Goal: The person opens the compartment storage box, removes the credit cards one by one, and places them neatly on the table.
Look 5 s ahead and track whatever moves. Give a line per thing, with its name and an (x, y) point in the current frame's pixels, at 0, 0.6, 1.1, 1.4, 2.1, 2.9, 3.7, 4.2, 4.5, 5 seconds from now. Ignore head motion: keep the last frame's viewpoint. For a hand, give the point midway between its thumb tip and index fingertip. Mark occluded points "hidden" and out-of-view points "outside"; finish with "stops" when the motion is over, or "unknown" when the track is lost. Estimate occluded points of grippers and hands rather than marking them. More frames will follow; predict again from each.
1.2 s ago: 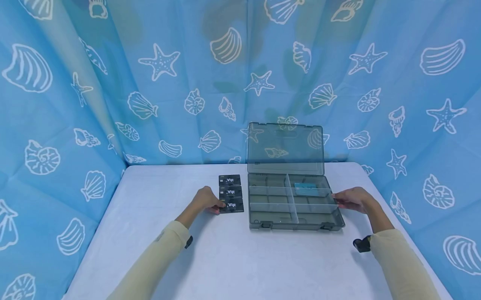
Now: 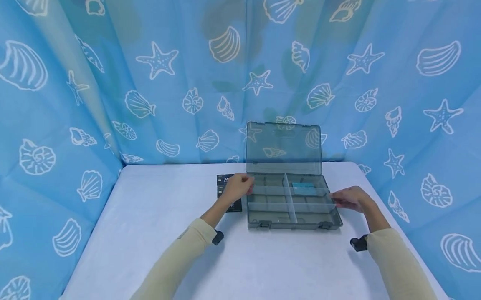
turquoise VIP card: (304, 188) (304, 188) (304, 188) (304, 188) (318, 191) (310, 180) (241, 181) (229, 214) (229, 221) (228, 221)
left hand: (256, 181) (277, 174) (293, 168) (294, 168) (306, 176) (302, 176) (234, 177) (223, 207) (222, 214) (223, 216)

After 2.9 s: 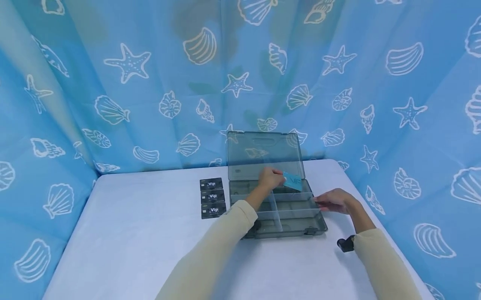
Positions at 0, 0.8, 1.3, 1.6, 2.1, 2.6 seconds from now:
turquoise VIP card: (292, 181) (222, 185) (213, 220) (212, 226) stops
left hand: (285, 175) (217, 181) (207, 212) (206, 219) stops

